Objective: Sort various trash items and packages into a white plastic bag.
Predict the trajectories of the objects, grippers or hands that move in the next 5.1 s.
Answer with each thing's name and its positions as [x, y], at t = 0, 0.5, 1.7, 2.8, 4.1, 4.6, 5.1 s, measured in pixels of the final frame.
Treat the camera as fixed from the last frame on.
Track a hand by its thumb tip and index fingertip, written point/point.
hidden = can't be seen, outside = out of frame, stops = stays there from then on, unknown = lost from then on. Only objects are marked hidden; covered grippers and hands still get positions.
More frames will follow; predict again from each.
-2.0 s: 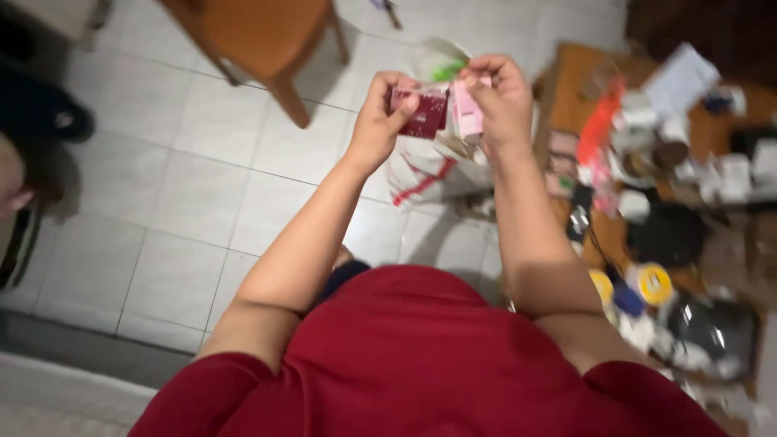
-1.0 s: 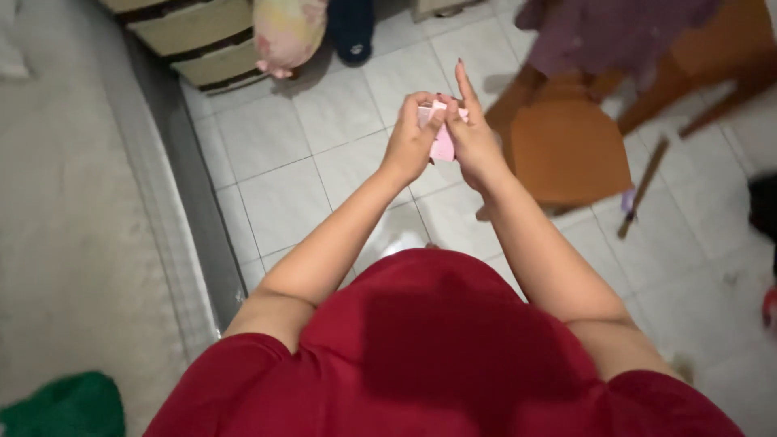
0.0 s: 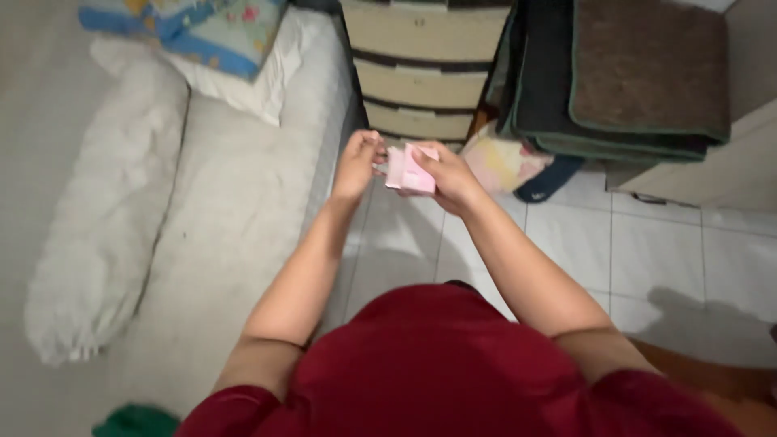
small pink box: [416, 169] [379, 178] [461, 68] [448, 130] hidden hidden hidden
cream woven-pattern plastic drawer: [427, 29] [427, 29] [347, 43] [323, 82] [306, 145] [347, 99] [312, 125]
left hand: [376, 134]/[382, 140] [340, 111]/[352, 105] outside [220, 36]/[219, 46] [311, 166]/[309, 70] [356, 99]/[348, 32] [328, 122]/[308, 71]
right hand: [421, 149]/[411, 149] [386, 153]/[376, 159] [452, 48]/[482, 20] [429, 121]/[456, 85] [345, 171]/[360, 72] [391, 106]/[422, 50] [361, 124]/[379, 66]

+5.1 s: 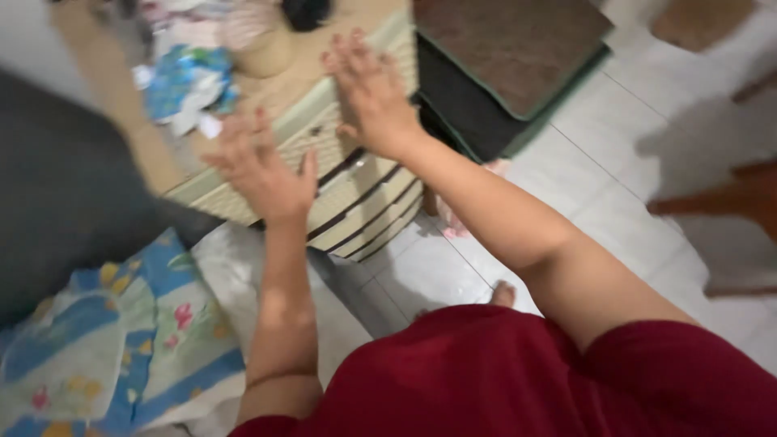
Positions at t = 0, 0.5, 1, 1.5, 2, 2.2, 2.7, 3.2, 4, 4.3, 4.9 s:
left hand: [316, 153]/[266, 112] [544, 281]/[555, 241] outside outside outside outside outside outside outside outside outside
right hand: [348, 133]/[336, 58] [574, 307]/[603, 240] outside outside outside outside outside outside outside outside outside

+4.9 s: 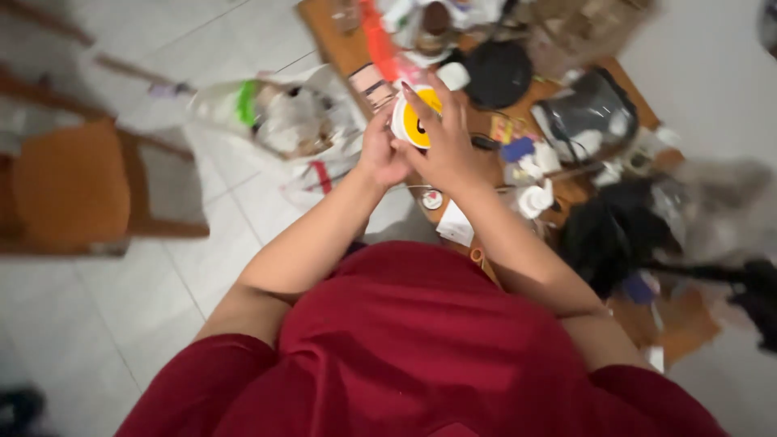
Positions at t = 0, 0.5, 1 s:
white jar with yellow lid: [419, 118] [173, 224] outside
white jar with yellow lid: [398, 124] [276, 202] [5, 356]
left hand: [393, 101]/[424, 97] [253, 193]/[269, 176] outside
right hand: [399, 144]/[405, 91] [271, 178]/[269, 149] [13, 385]/outside

